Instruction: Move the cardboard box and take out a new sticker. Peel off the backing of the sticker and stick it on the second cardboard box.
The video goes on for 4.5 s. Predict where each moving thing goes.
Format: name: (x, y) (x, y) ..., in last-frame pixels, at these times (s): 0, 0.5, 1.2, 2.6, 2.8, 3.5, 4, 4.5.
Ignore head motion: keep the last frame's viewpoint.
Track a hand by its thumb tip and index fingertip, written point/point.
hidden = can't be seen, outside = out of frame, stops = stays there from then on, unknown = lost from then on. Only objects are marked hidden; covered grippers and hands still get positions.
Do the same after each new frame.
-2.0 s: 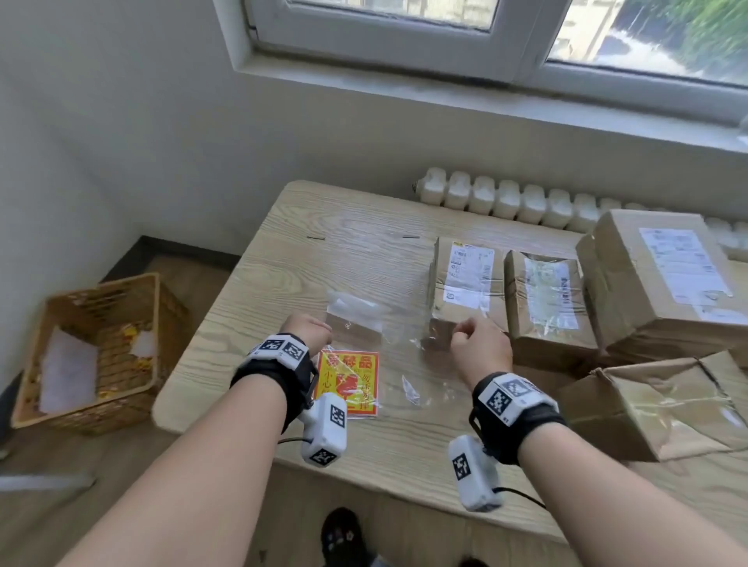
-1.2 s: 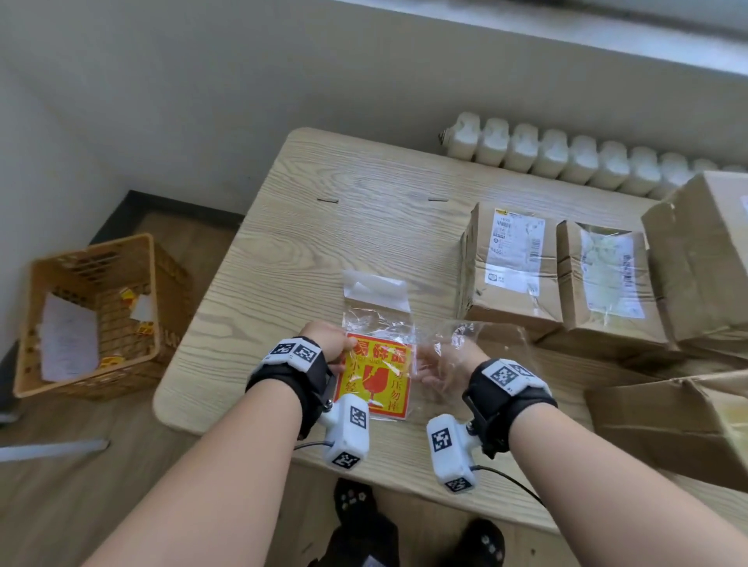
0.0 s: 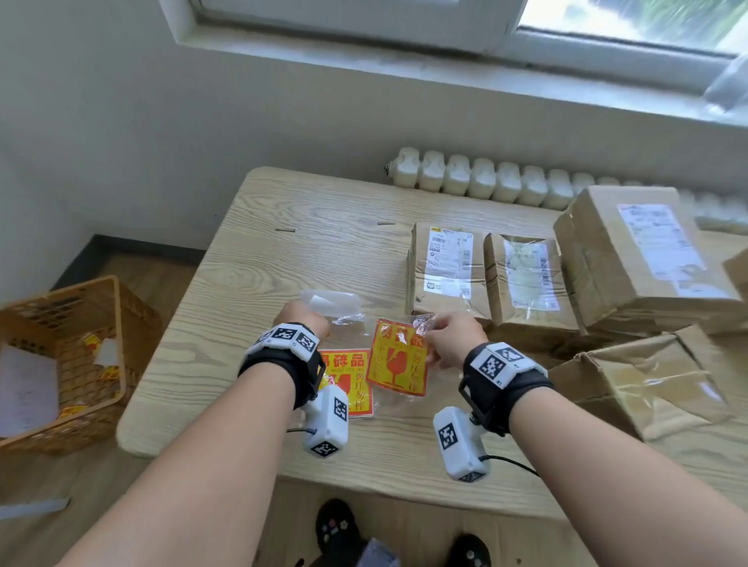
yellow and red fragile sticker: (399, 358) (525, 324) (642, 321) (635, 336) (631, 337) (615, 352) (632, 370) (650, 387)
clear plastic bag of stickers: (362, 376) outside stops
left hand: (328, 328)/(324, 328) (446, 295)/(450, 288) (541, 335)/(551, 338) (613, 298)/(626, 296) (611, 297)/(626, 297) (608, 304)/(609, 302) (620, 316)/(622, 317) (632, 328)/(634, 333)
right hand: (426, 338)/(420, 342) (543, 288)/(539, 288) (640, 277)/(629, 274) (626, 287)/(614, 288) (621, 280)/(608, 284) (618, 296)/(606, 297) (629, 311)/(621, 315) (648, 339)/(635, 330)

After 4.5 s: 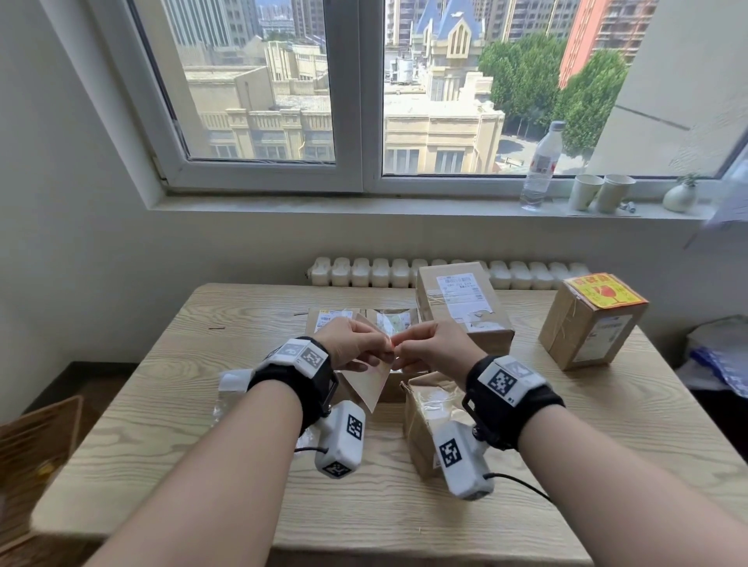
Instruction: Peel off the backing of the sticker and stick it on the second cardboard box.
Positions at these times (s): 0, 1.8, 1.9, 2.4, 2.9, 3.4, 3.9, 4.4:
yellow and red fragile sticker: (369, 378) (298, 318) (296, 318) (315, 333) (369, 311) (416, 360) (448, 389) (451, 402)
small taped cardboard box: (430, 419) (430, 419) (430, 419) (430, 419) (430, 419) (451, 427) (459, 447) (459, 447)
white sticker backing sheet: hidden (268, 344) (267, 351) (258, 363) (248, 375) stops
left hand: (392, 349)/(391, 351) (230, 352)/(231, 342) (243, 352)/(245, 342) (313, 285)/(308, 307) (345, 309)/(339, 298) (396, 365)/(383, 348) (430, 400)/(413, 379) (434, 425)/(417, 392)
right hand: (398, 354)/(388, 349) (318, 319)/(302, 319) (316, 321)/(300, 321) (321, 313)/(309, 312) (372, 300)/(376, 311) (462, 393)/(477, 382) (470, 390)/(479, 391) (477, 417)/(483, 407)

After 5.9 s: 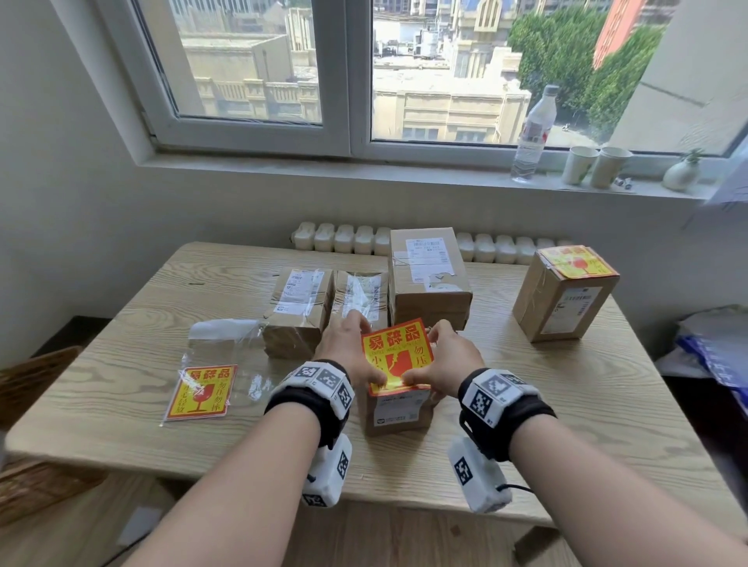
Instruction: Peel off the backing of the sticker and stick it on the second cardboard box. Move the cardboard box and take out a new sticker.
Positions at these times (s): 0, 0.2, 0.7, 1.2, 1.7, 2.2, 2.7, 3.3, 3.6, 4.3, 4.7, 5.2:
yellow and red fragile sticker: (397, 354) (400, 363) (395, 355) (391, 359) (387, 358) (393, 362) (509, 338) (554, 275) (528, 266) (518, 272) (505, 267) (505, 267)
small taped cardboard box: (399, 404) (400, 408) (391, 401) (391, 401) (390, 398) (396, 400) (501, 387) (528, 320) (506, 304) (499, 309) (505, 299) (505, 299)
left hand: (388, 380)/(370, 333) (387, 386)/(382, 360) (400, 394)/(377, 319) (396, 396)/(372, 325) (378, 400)/(373, 323) (370, 404)/(383, 333) (485, 374)/(492, 305) (539, 307)/(526, 266) (510, 296)/(499, 259) (498, 291)/(499, 252) (464, 238)/(466, 228) (409, 257)/(390, 245)
right hand: (399, 381)/(426, 342) (395, 386)/(423, 339) (406, 394)/(417, 337) (399, 395)/(400, 318) (388, 370)/(404, 319) (422, 338)/(422, 321) (537, 308)/(536, 308) (614, 259)/(591, 253) (577, 281)/(567, 253) (565, 279)/(562, 258) (532, 240)/(522, 240) (456, 261)/(458, 259)

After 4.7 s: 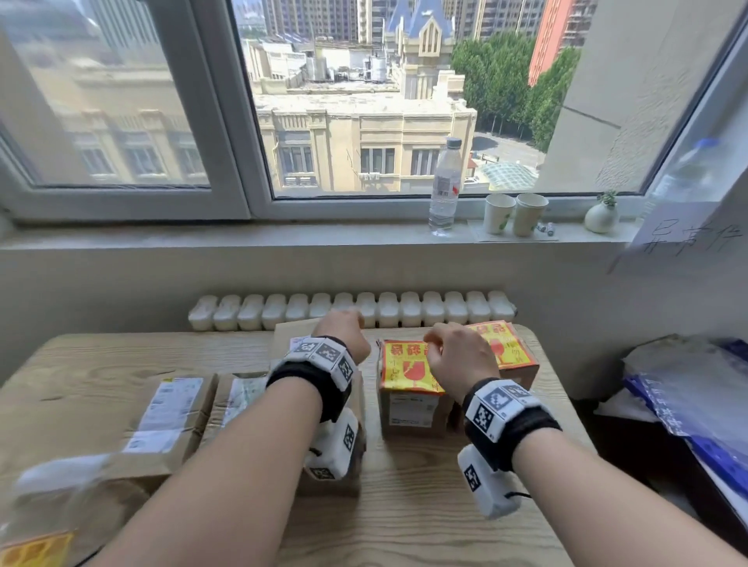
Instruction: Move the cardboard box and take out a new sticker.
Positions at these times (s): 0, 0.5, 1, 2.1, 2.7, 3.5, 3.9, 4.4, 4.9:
large cardboard box with shipping label: (306, 351) (316, 380) (302, 390) (231, 561) (195, 545) stops
clear plastic bag of stickers: (53, 535) (53, 535) (53, 535) (53, 535) (53, 535) (77, 554) outside outside outside
left hand: (355, 339)/(362, 320) (295, 361)/(278, 342) (288, 360)/(274, 342) outside/(193, 475) (88, 555)/(130, 500) outside/(9, 518) outside/(26, 533) (41, 552)/(29, 559) (40, 547)/(42, 554)
right hand: (431, 340)/(424, 335) (348, 368)/(356, 358) (321, 375)/(348, 363) (286, 525)/(292, 544) (190, 481)/(200, 457) (102, 558)/(89, 551) outside outside/(114, 556) (84, 545)/(93, 543)

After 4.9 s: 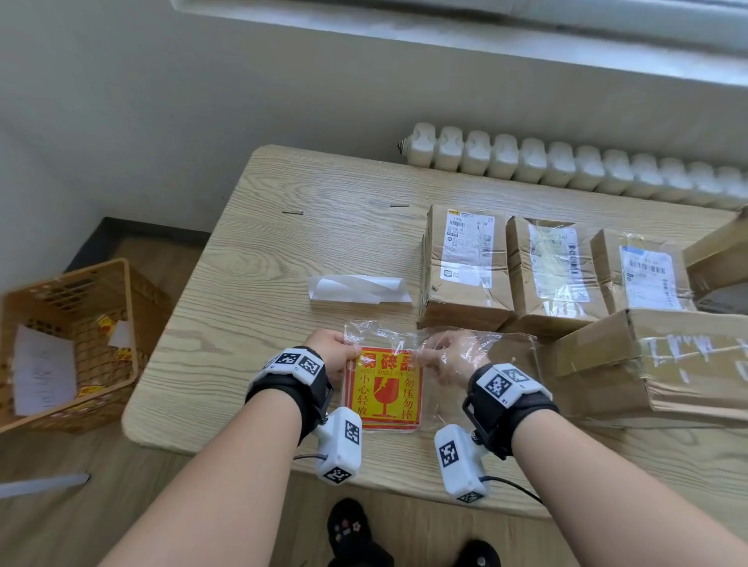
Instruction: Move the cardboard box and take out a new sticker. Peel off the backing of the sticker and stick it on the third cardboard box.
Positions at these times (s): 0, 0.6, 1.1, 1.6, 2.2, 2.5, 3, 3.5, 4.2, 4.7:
yellow and red fragile sticker: (386, 385) (391, 385) (405, 370) (485, 385) (728, 345) outside outside outside outside (691, 365)
left hand: (361, 348)/(358, 354) (361, 347)/(357, 353) (352, 347)/(349, 351) (399, 306)/(413, 306) (565, 345)/(560, 339) (592, 363)/(597, 364) (622, 372)/(613, 378) (642, 351)/(663, 368) (670, 333)/(694, 341) (604, 288)/(585, 288)
right hand: (409, 355)/(422, 355) (418, 364)/(433, 357) (417, 367)/(434, 361) (484, 363)/(483, 356) (694, 276)/(698, 268) (713, 290)/(710, 274) (723, 299)/(720, 282) (736, 305)/outside (685, 328)/(692, 341) (632, 278)/(619, 296)

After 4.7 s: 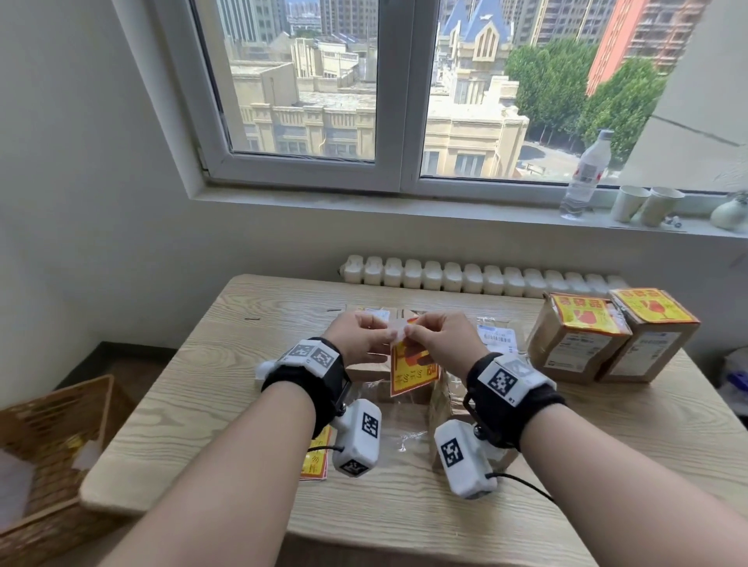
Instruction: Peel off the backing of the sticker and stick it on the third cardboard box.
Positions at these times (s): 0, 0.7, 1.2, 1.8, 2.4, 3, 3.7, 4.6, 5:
yellow and red fragile sticker: (414, 360) (336, 334) (361, 335) (351, 336) (367, 335) (436, 314) (499, 344) (490, 379) (491, 379)
white sticker backing sheet: hidden (283, 343) (280, 348) (296, 349) hidden hidden (328, 355) stops
left hand: (398, 333)/(392, 335) (251, 357)/(258, 359) (272, 358)/(277, 360) (281, 359)/(287, 350) (365, 294)/(358, 311) (417, 308)/(420, 308) (470, 359)/(472, 344) (465, 379)/(446, 364) (466, 374)/(453, 366)
right hand: (407, 325)/(403, 336) (371, 331)/(359, 335) (371, 332)/(367, 343) (366, 338)/(363, 350) (371, 318)/(356, 316) (476, 318)/(474, 313) (529, 344)/(527, 343) (517, 371)/(518, 371) (517, 370)/(518, 371)

